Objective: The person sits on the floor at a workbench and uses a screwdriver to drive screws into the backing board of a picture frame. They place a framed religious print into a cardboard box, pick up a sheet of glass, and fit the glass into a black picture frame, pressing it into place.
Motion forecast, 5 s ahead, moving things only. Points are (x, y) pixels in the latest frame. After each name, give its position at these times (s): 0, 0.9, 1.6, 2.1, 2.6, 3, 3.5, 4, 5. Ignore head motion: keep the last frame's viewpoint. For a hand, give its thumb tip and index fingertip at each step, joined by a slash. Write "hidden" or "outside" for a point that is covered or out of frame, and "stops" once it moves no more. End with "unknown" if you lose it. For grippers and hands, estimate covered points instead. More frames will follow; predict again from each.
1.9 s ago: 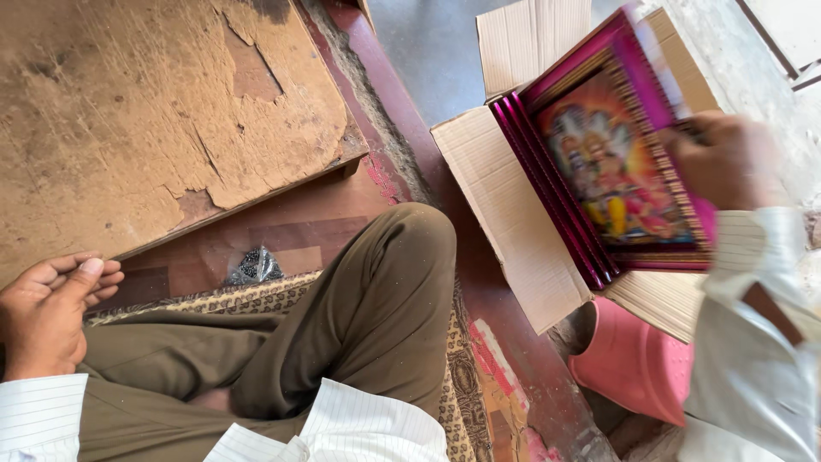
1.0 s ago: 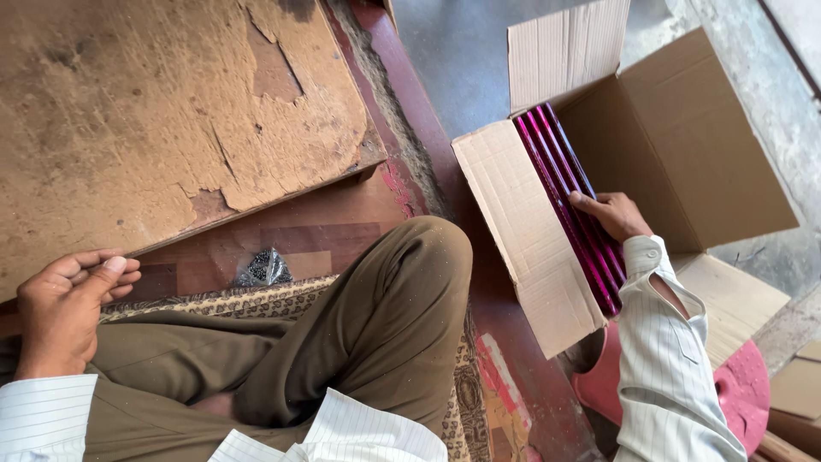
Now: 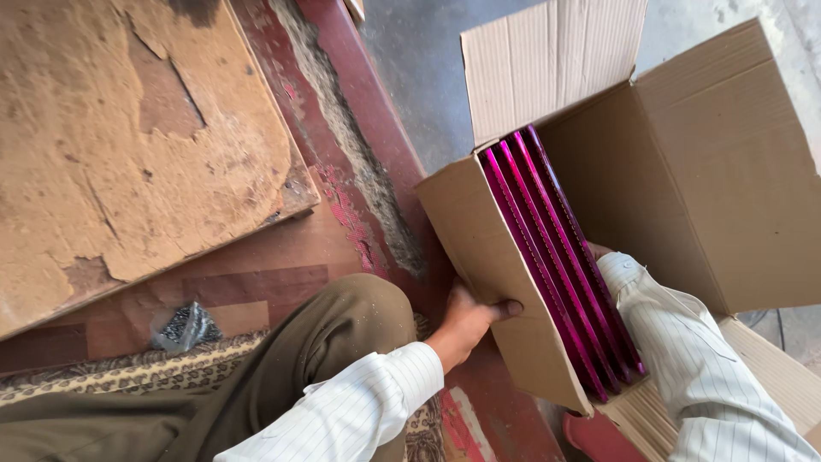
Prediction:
magenta-framed religious print: (586, 246) (566, 273) stops
open cardboard box: (622, 231) (524, 255) stops
black picture frame with magenta front: hidden hidden hidden hidden outside hidden outside (88, 315) (64, 187)
tan backing board: hidden hidden hidden hidden hidden hidden outside (88, 315) (62, 185)
black-handled screwdriver: hidden hidden hidden (186, 294) (196, 278) (205, 265) (190, 274) (250, 232) (313, 207)
left hand: (518, 307)/(486, 277) (429, 445)/(429, 392) unknown
right hand: (550, 257)/(551, 280) (660, 171)/(656, 158) (206, 302)/(204, 293) (163, 310)/(175, 290) (206, 279)/(199, 271) (169, 283)/(180, 259) (135, 286)/(146, 237) (219, 267)/(195, 224) (334, 156)/(312, 174)

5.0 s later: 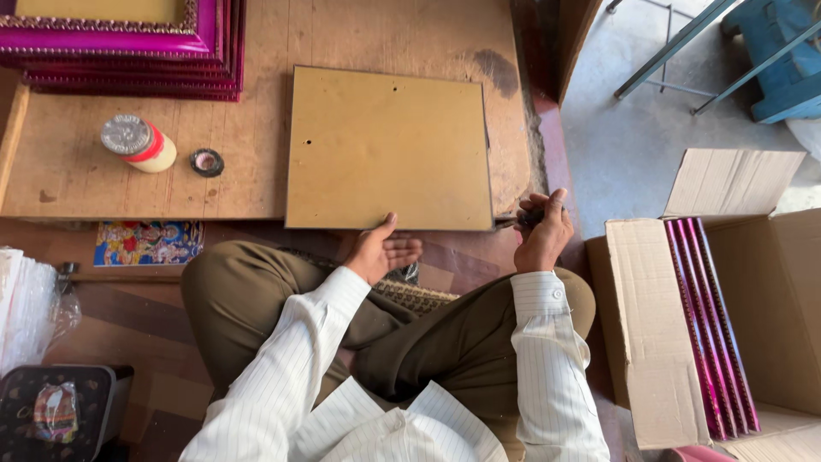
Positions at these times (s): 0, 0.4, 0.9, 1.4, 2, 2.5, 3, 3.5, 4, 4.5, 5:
black picture frame with magenta front: (389, 151) (393, 147) (398, 149) (401, 148) (401, 147) (368, 170) (367, 161) (368, 173) (396, 157) stops
tan backing board: (389, 150) (393, 146) (397, 147) (397, 147) (395, 146) (373, 150) (366, 143) (361, 120) (298, 68) outside (88, 26)
black-handled screwdriver: (526, 219) (501, 204) (393, 157) (359, 129) (370, 127) (365, 103) (500, 197) (466, 227) (405, 210) (396, 262) (389, 301)
left hand: (392, 205)/(408, 218) (389, 216)/(385, 209) (314, 157)/(302, 148) (314, 159)/(309, 154) (309, 149)/(306, 153) (315, 160)/(298, 139) (291, 146)/(298, 131) (263, 149)/(275, 131) (271, 162)/(263, 141) (116, 11)/(103, 3) (124, 70)/(129, 78)
right hand: (565, 191)/(535, 199) (510, 192)/(503, 193) (406, 142)/(402, 148) (354, 102)/(362, 120) (377, 98)/(380, 116) (367, 73)/(366, 79) (482, 178)/(487, 186) (469, 194)/(467, 193) (384, 216)/(383, 192) (397, 308)/(383, 291) (401, 311)/(391, 290)

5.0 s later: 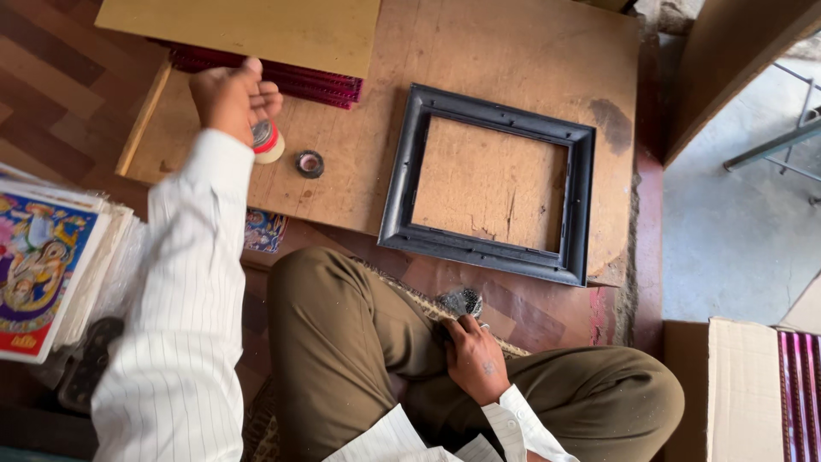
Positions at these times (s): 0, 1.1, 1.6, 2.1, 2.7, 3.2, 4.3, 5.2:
tan backing board: (244, 23) (260, 40) stops
colourful deity print with white back: (39, 272) (39, 272) (39, 272) outside outside outside (166, 165) (391, 237)
left hand: (260, 64)/(261, 72) (188, 292)/(177, 285) (162, 281)/(144, 271) (97, 283)/(55, 266) (17, 279)/(8, 279) outside (115, 105)/(100, 101) (303, 206)/(317, 159)

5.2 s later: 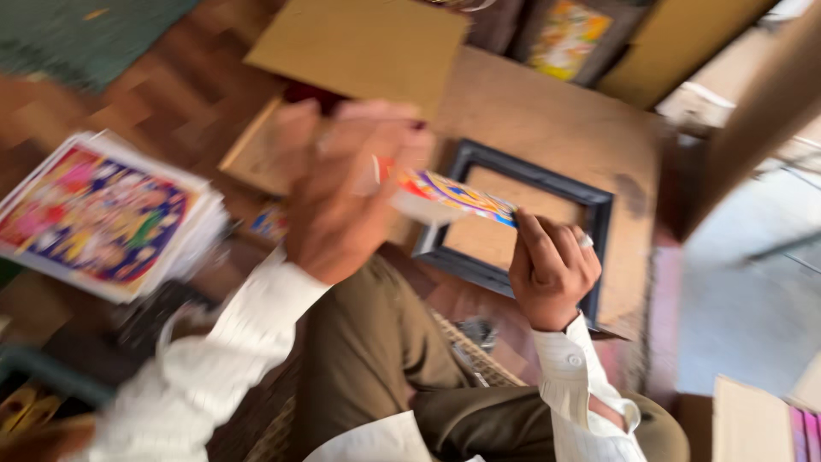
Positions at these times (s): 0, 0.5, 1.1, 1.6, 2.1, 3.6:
colourful deity print with white back: (449, 195) (550, 222) (569, 272) (530, 313) (527, 310) (457, 133)
left hand: (381, 184)/(403, 146) (373, 189)/(410, 181) (458, 237)/(452, 231) (444, 247)/(448, 221) (443, 245)/(447, 217) (369, 201)/(368, 189)
right hand: (524, 222)/(522, 211) (626, 299)/(633, 293) (613, 319)/(617, 318) (608, 321)/(616, 312) (607, 321)/(619, 307) (537, 214)/(534, 208)

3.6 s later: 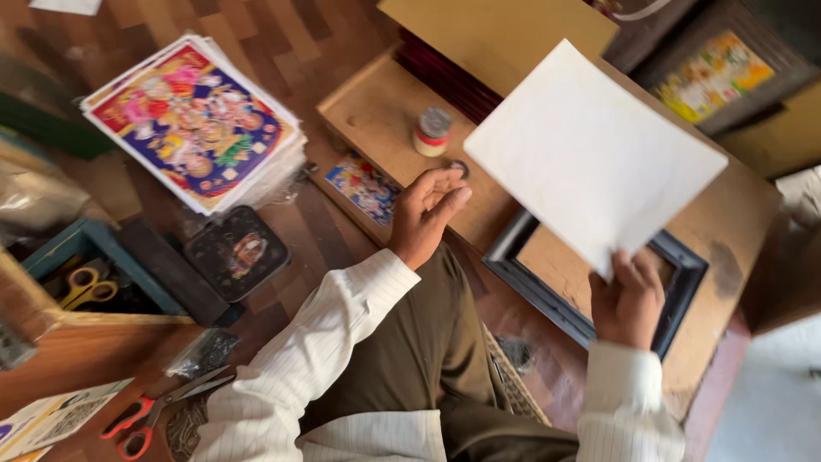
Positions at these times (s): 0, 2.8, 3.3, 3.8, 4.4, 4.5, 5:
colourful deity print with white back: (593, 154) (513, 77) stops
clear glass sheet: hidden hidden (608, 228) (576, 266) stops
right hand: (624, 258)/(624, 252) (521, 327)/(521, 316) (625, 336)/(631, 310) (669, 330)/(664, 314) (652, 329)/(645, 313) (651, 329)/(644, 312) (620, 326)/(645, 321)

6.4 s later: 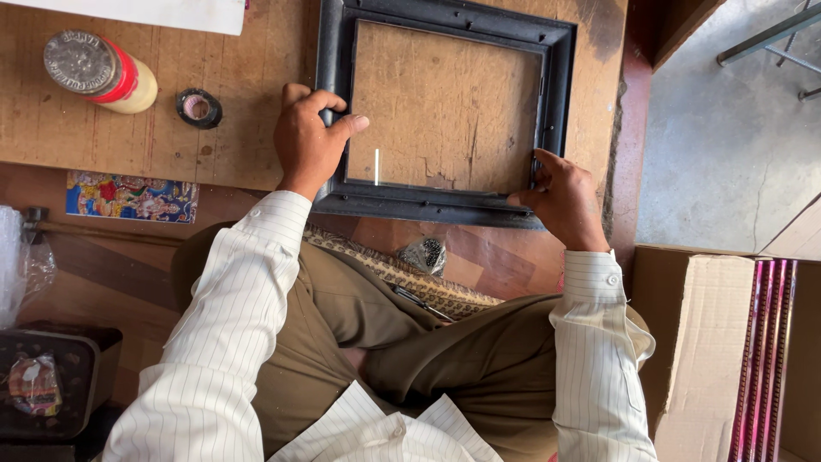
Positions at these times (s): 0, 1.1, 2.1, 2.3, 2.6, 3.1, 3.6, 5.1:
left hand: (366, 122)/(341, 114) (368, 188)/(348, 115) (369, 182)/(358, 113) (366, 172)/(361, 123) (344, 115)/(322, 89) (367, 125)/(320, 85) (356, 120)/(314, 79) (375, 136)/(325, 90)
right hand: (511, 203)/(537, 148) (515, 203)/(540, 153) (509, 206)/(528, 143) (510, 207)/(525, 150) (540, 164)/(568, 138) (533, 156)/(564, 134) (524, 156)/(558, 136) (455, 163)/(504, 101)

